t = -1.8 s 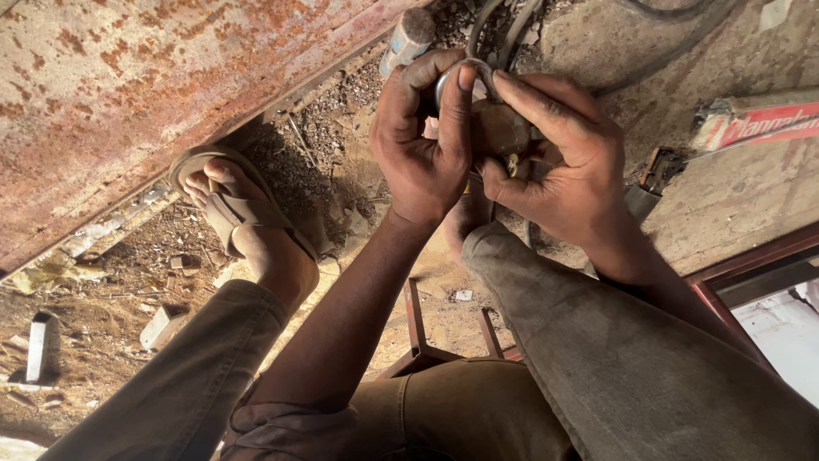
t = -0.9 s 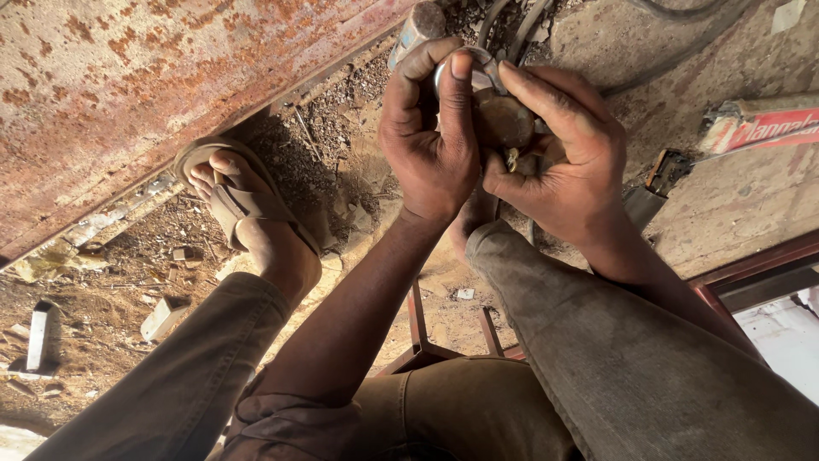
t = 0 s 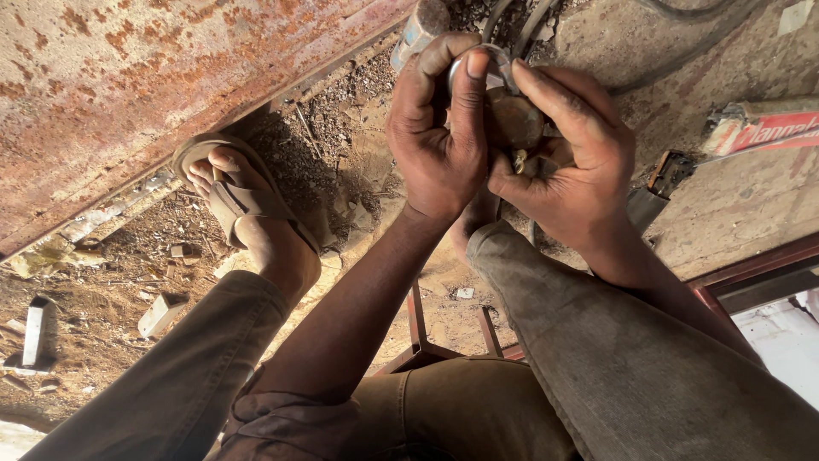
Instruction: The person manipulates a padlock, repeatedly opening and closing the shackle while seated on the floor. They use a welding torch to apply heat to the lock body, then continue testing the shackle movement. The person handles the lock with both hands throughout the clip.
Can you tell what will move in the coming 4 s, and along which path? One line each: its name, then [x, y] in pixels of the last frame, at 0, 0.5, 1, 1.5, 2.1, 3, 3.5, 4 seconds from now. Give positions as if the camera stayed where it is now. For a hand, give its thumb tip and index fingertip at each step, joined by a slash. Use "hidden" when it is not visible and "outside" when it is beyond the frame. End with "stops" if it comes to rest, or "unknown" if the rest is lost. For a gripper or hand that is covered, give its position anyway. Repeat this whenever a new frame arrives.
round brass padlock with steel shackle: [511, 110] [514, 106] [514, 101] [417, 110] [378, 117] [376, 107] [352, 112] [394, 118]
blue-headed hammer with metal handle: [421, 32] [421, 32] [421, 32] [421, 32] [437, 67] [644, 113] stops
left hand: [478, 70]/[472, 53] [488, 65]/[485, 42] [485, 65]/[488, 38] [381, 71]/[378, 59] [329, 95]/[331, 70] [339, 73]/[330, 64] [310, 84]/[317, 74] [357, 81]/[355, 69]
right hand: [484, 150]/[521, 71] [489, 142]/[530, 64] [489, 145]/[525, 63] [427, 156]/[408, 74] [476, 91]/[491, 48] [428, 170]/[417, 105] [435, 12]/outside outside

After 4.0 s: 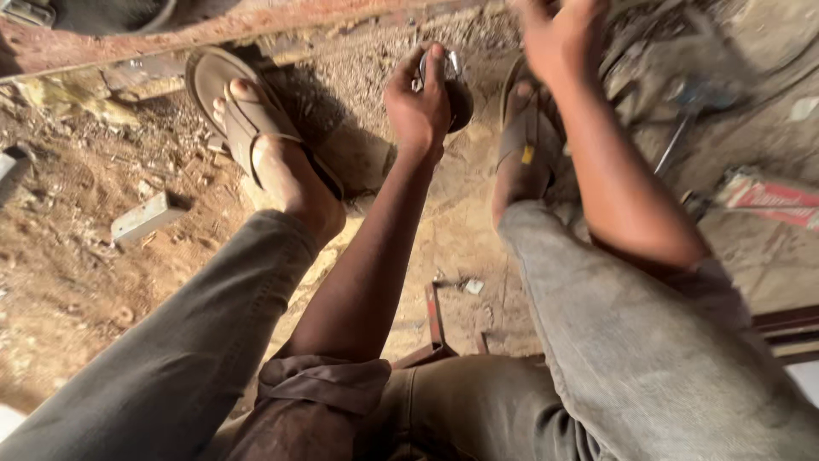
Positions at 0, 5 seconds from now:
left hand: [437, 52]/[432, 46] [439, 102]/[450, 98]

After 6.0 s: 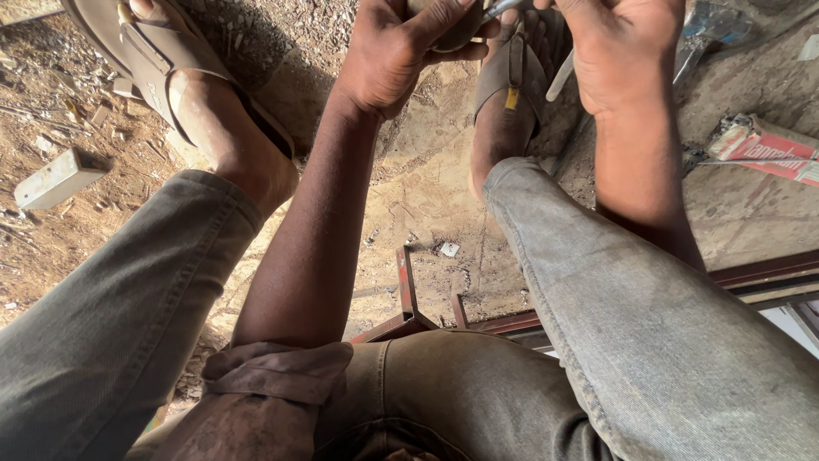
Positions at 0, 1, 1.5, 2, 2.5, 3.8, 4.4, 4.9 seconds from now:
round brass padlock with steel shackle: [454, 20] [447, 40] [460, 45] [483, 51] [478, 27] outside outside outside
left hand: outside outside/[474, 25] outside/[494, 10] outside/[510, 6] outside outside outside outside
right hand: outside outside/[538, 8] [542, 2]/[535, 11] unknown

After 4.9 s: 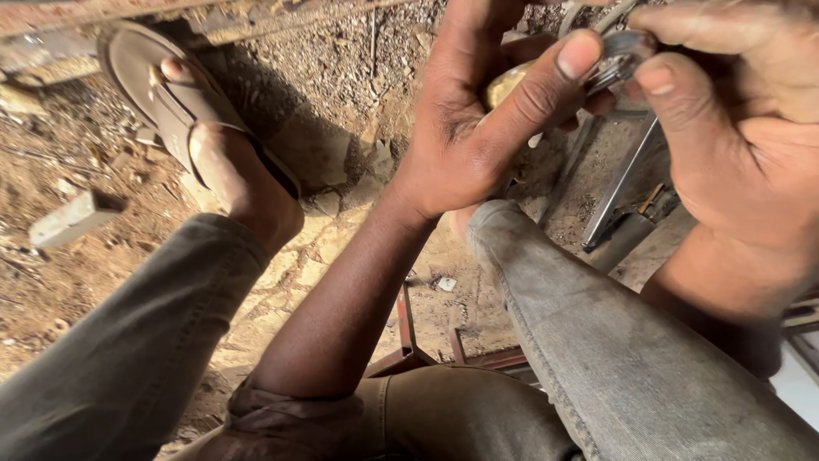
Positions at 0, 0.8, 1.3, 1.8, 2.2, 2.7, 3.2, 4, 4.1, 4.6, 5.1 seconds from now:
round brass padlock with steel shackle: [557, 83] [566, 111] [560, 121] [557, 132] [546, 131] [531, 173] [529, 160] [554, 128] [550, 128] [557, 126] [547, 137]
left hand: [554, 61]/outside [551, 77]/[583, 50] [550, 85]/[577, 89] [551, 74]/[588, 107] [531, 49]/[578, 89] [521, 79]/[575, 117] [510, 82]/[564, 128] [531, 50]/[596, 70] [539, 53]/[592, 69] [567, 85]/[600, 66] [546, 66]/[594, 64]
right hand: [653, 74]/[667, 25] [644, 113]/[654, 72] [644, 114]/[648, 78] [649, 119]/[648, 88] [658, 116]/[650, 88] [610, 136]/[592, 115] [652, 150]/[622, 108] [679, 104]/[696, 64] [669, 104]/[686, 67] [661, 99]/[658, 58] [636, 116]/[669, 89]

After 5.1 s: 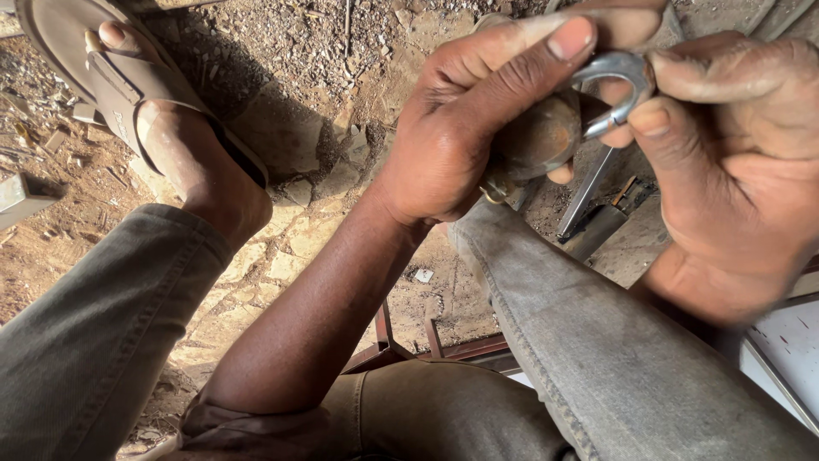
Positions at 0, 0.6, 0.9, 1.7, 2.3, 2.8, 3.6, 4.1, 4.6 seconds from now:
round brass padlock with steel shackle: [548, 128] [538, 139] [523, 127] [522, 120] [501, 113] [480, 100] [477, 93] [465, 80] [435, 85]
key ring with long metal keys: hidden hidden hidden [666, 92] [645, 87] [623, 70] [606, 71] [580, 58] [513, 70]
left hand: [553, 48]/[604, 48] [559, 62]/[603, 57] [534, 46]/[580, 43] [559, 44]/[587, 47] [525, 40]/[550, 56] [494, 27]/[522, 47] [480, 31]/[484, 48] [452, 7]/[484, 17] [439, 17]/[458, 21]
right hand: [643, 106]/[679, 78] [617, 109]/[633, 87] [605, 136]/[621, 83] [606, 91]/[623, 69] [589, 95]/[606, 80] [561, 82]/[576, 79] [550, 84]/[561, 61] [526, 69]/[537, 40] [472, 69]/[479, 46]

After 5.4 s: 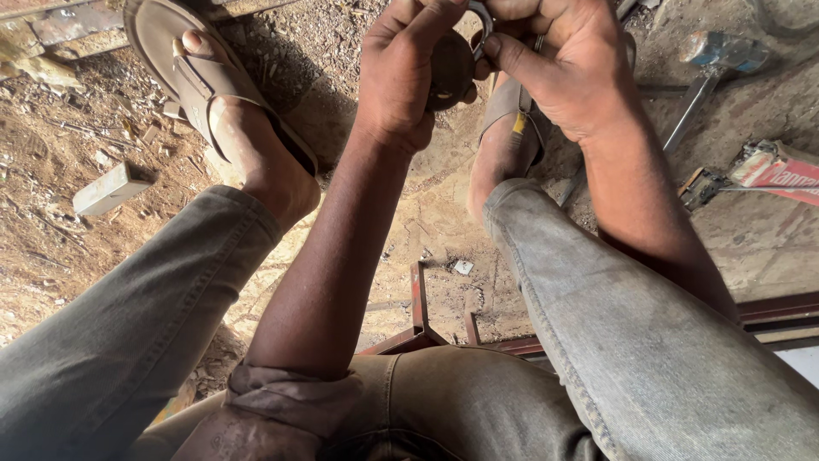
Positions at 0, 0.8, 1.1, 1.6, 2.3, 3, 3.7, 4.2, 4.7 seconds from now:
round brass padlock with steel shackle: [450, 64] [447, 51] [442, 56] [462, 56] [465, 59] [466, 56] [478, 58] [512, 56] [522, 11]
key ring with long metal keys: [537, 46] hidden hidden [556, 25] [556, 34] hidden hidden hidden hidden
left hand: outside/[453, 25] outside outside outside outside [425, 4]/outside outside [501, 40]/outside [520, 40]/[513, 21]
right hand: [489, 40]/[497, 32] [452, 103]/outside [445, 90]/outside [514, 26]/[514, 10] [510, 39]/[529, 39] [460, 117]/outside [461, 122]/outside [495, 143]/outside [493, 57]/outside

